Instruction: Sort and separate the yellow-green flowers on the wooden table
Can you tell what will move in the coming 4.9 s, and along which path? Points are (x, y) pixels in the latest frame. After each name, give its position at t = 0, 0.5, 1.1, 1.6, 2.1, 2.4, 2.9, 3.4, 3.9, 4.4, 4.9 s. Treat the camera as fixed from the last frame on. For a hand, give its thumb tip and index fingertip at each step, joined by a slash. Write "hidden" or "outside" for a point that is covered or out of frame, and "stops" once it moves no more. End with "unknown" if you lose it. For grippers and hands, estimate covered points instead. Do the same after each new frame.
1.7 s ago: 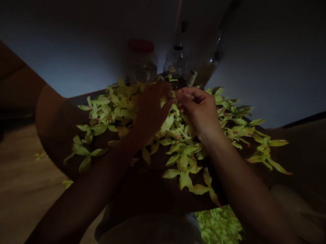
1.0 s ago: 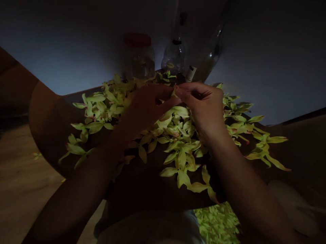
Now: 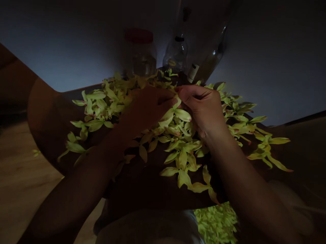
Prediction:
yellow-green flower: (179, 107) (181, 107) (175, 100) (176, 97) (182, 93) (183, 95) (179, 94) (176, 96) (176, 95) (186, 88) (197, 83)
yellow-green flower: (169, 113) (170, 115) (172, 86) (171, 85) (158, 89) hidden hidden hidden hidden hidden hidden
yellow-green flower: hidden hidden hidden hidden hidden hidden (173, 82) (171, 83) (168, 84) (171, 86) (161, 87)
left hand: (175, 100)/(166, 111) (180, 99)/(178, 105) (178, 91)/(169, 99) (179, 91)/(174, 89) (150, 62)/(154, 74) (163, 76)/(162, 68) (175, 86)/(170, 97) (174, 89)/(170, 93) (175, 88)/(161, 96) (173, 82)/(170, 93) (154, 76)/(144, 88)
right hand: (177, 90)/(177, 91) (180, 89)/(180, 93) (177, 91)/(176, 92) (177, 91)/(179, 90) (188, 81)/(191, 85) (185, 83)/(188, 84) (179, 87)/(183, 83) (176, 91)/(179, 87) (173, 93)/(175, 83) (186, 83)/(189, 88) (199, 75)/(202, 86)

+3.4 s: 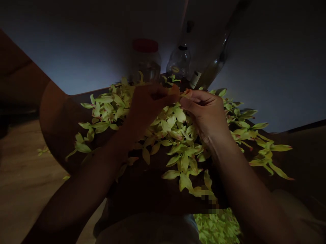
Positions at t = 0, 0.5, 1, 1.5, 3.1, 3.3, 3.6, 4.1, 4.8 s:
yellow-green flower: (179, 103) (179, 102) (188, 96) (198, 92) (197, 91) (197, 92) (191, 107) (222, 96) (199, 106)
yellow-green flower: (174, 91) (172, 92) (174, 94) (165, 93) (167, 93) (173, 93) (175, 95) (184, 89) (179, 89)
left hand: (178, 96)/(174, 100) (179, 96)/(165, 103) (177, 90)/(173, 100) (159, 84)/(149, 95) (153, 71)/(158, 93) (171, 87)/(171, 85) (175, 89)/(177, 84) unknown
right hand: (179, 98)/(182, 95) (177, 100)/(179, 91) (189, 91)/(191, 95) (201, 85)/(204, 94) (196, 90)/(192, 92) (184, 98)/(185, 83) (174, 105)/(171, 101) (202, 87)/(200, 93) (177, 105)/(185, 97)

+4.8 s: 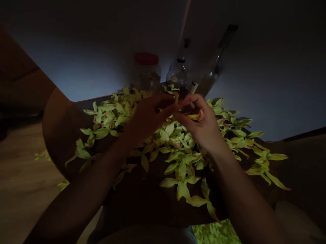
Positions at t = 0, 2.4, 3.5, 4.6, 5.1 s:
yellow-green flower: (176, 100) (179, 112) (177, 111) (181, 107) (176, 112)
right hand: (174, 115)/(181, 108) (186, 102)/(186, 103) (178, 107)/(181, 109) (182, 103)/(183, 106) (173, 110)/(175, 104)

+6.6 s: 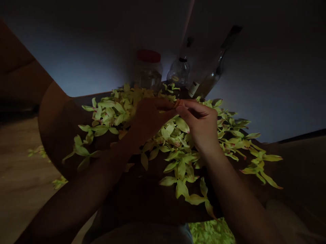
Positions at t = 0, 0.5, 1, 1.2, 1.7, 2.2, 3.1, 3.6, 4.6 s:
yellow-green flower: (180, 115) (202, 107) (188, 116) (202, 114) hidden hidden hidden hidden hidden
yellow-green flower: (170, 100) (169, 99) (173, 103) (159, 96) hidden hidden hidden hidden hidden
left hand: (180, 108)/(175, 114) (164, 93)/(159, 99) (180, 106)/(175, 109) (158, 88)/(155, 93) (159, 94)/(159, 67) (159, 110)/(161, 109) (157, 123)/(157, 104) (155, 120)/(156, 113) (101, 150)/(98, 138)
right hand: (176, 107)/(176, 104) (211, 93)/(205, 104) (190, 104)/(190, 116) (210, 94)/(205, 111) (174, 121)/(176, 103) (183, 115)/(176, 116) (174, 121)/(168, 122) (186, 109)/(191, 113) (160, 148)/(150, 145)

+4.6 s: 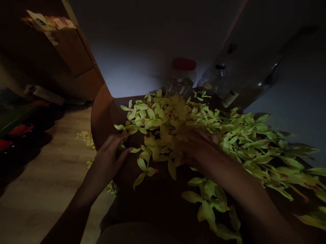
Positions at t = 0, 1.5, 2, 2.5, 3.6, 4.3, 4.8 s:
yellow-green flower: hidden hidden hidden (165, 95) (157, 88) (160, 86) (213, 75)
left hand: (132, 147)/(130, 136) (142, 114)/(140, 117) (140, 104)/(138, 92) (150, 110)/(149, 107) (150, 89)/(147, 94) (158, 90)/(159, 81) (200, 88)/(196, 93)
right hand: (186, 158)/(176, 152) (187, 153)/(184, 155) (188, 152)/(177, 150) (184, 120)/(176, 115) (155, 112)/(147, 111) (161, 84)/(155, 84) (211, 89)/(209, 93)

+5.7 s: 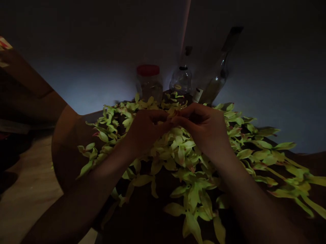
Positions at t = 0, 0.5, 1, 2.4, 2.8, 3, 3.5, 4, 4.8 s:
yellow-green flower: (173, 118) (177, 122) (175, 120) (177, 128) (173, 126) (174, 122) (171, 120) (172, 117) (176, 115)
left hand: (184, 121)/(170, 130) (177, 123)/(174, 133) (182, 124)/(170, 135) (178, 118)/(175, 121) (176, 122)/(174, 131) (175, 121)/(174, 130) (179, 123)/(166, 132) (180, 121)/(169, 131) (169, 111)/(162, 123)
right hand: (171, 118)/(176, 120) (179, 116)/(179, 118) (171, 119)/(171, 116) (175, 116)/(177, 116) (174, 121)/(169, 122) (175, 117)/(167, 115) (168, 121)/(167, 118) (171, 119)/(173, 118) (179, 109)/(178, 112)

